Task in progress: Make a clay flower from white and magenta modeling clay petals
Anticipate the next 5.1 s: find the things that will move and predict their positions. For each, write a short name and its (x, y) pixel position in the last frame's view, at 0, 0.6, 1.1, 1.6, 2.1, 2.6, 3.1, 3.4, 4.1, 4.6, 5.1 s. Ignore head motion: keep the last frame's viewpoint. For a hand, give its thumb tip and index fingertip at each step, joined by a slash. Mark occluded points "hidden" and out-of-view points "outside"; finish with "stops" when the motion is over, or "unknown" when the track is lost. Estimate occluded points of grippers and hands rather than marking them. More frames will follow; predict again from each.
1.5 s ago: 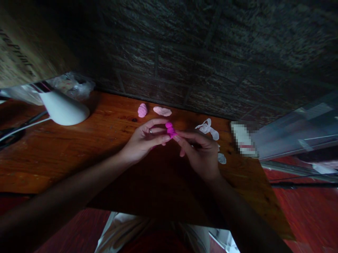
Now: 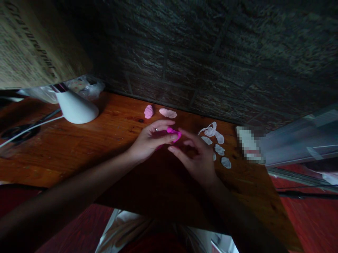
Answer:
left hand: (178, 139)/(177, 125) (178, 139)/(178, 130) (179, 142)/(179, 131) (177, 140)/(179, 128) (176, 138)/(180, 127) (178, 142)/(180, 131) (176, 137)/(179, 124) (178, 139)/(182, 131) (179, 137)/(181, 126) (181, 142)/(183, 137) (179, 136)/(184, 135)
right hand: (172, 146)/(177, 130) (177, 144)/(177, 138) (178, 144)/(175, 137) (181, 144)/(176, 138) (180, 146)/(177, 136) (182, 145)/(176, 138) (182, 142)/(181, 134) (182, 141)/(182, 136) (180, 141)/(181, 132) (181, 139)/(180, 134) (182, 135)/(180, 133)

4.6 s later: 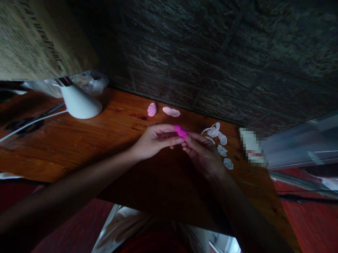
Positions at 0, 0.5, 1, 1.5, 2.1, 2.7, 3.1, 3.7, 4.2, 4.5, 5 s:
left hand: (184, 142)/(186, 137) (183, 136)/(187, 135) (184, 142)/(191, 141) (185, 138)/(189, 136) (184, 136)/(185, 138) (182, 134)/(176, 131) (182, 146)/(183, 135) (179, 144)/(183, 138) (178, 143)/(183, 141) (181, 146)/(183, 142) (179, 141)/(182, 137)
right hand: (184, 139)/(184, 134) (186, 135)/(183, 133) (184, 140)/(178, 140) (182, 139)/(180, 135) (183, 136)/(176, 142) (180, 144)/(180, 134) (186, 144)/(183, 135) (186, 147)/(181, 139) stops

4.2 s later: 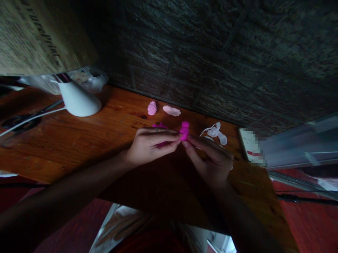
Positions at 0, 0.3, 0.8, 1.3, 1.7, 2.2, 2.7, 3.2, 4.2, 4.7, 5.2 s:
left hand: (180, 142)/(185, 140) (182, 145)/(184, 141) (180, 140)/(184, 136) (181, 141)/(185, 135) (178, 142)/(185, 133) (182, 143)/(187, 131) (182, 142)/(184, 134) (183, 139)/(184, 135) (184, 139)/(185, 134) stops
right hand: (186, 146)/(183, 137) (187, 145)/(184, 138) (187, 145)/(184, 137) (186, 144)/(192, 129) (187, 142)/(189, 127) (188, 139)/(188, 131) (186, 141)/(186, 135) (184, 142)/(184, 136) (187, 137)/(187, 133) (190, 135)/(189, 132) (186, 137)/(187, 132)

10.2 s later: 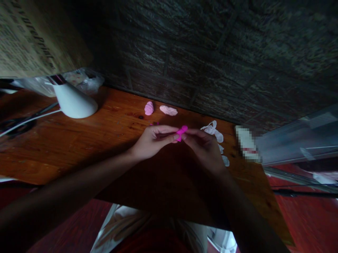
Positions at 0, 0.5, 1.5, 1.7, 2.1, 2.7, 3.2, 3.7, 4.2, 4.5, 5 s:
small sculpted magenta clay piece: (181, 133) (181, 135) (178, 139) (179, 139) (178, 136) (180, 135) (182, 133) (180, 135) (179, 140) (179, 141) (180, 137)
left hand: (182, 139)/(184, 133) (182, 141)/(184, 137) (160, 149)/(169, 134) (156, 147)/(168, 134) (154, 145)/(166, 132) (177, 142)/(179, 134) (180, 141)/(180, 136) (182, 142)/(179, 131) (183, 143)/(184, 137) (183, 143)/(185, 137) (182, 136)/(174, 135)
right hand: (182, 137)/(181, 131) (182, 137)/(181, 132) (178, 142)/(176, 140) (178, 143)/(176, 139) (178, 143)/(178, 134) (184, 137)/(181, 135) (183, 134)/(180, 134) (182, 135)/(179, 135) (181, 138)/(175, 139) (180, 137)/(172, 140) (180, 135)/(174, 141)

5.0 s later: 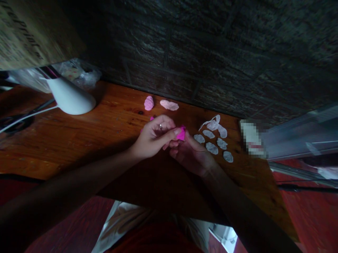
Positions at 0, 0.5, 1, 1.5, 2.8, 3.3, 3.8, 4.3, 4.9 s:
small sculpted magenta clay piece: (181, 134) (182, 133) (182, 136) (179, 134) (215, 131) (187, 140) stops
left hand: (183, 132)/(175, 132) (183, 136)/(174, 144) (180, 144)/(176, 147) (179, 144)/(169, 146) (179, 147)/(177, 147) (186, 147)/(190, 137) (187, 142)/(188, 132) (188, 144)/(188, 128) (187, 144)/(189, 129)
right hand: (181, 131)/(174, 137) (184, 132)/(184, 140) (185, 134)/(184, 144) (183, 136)/(180, 147) (211, 134)/(210, 134) (187, 151)/(183, 145) (187, 149)/(188, 140) (182, 149)/(184, 146) (183, 149)/(184, 146)

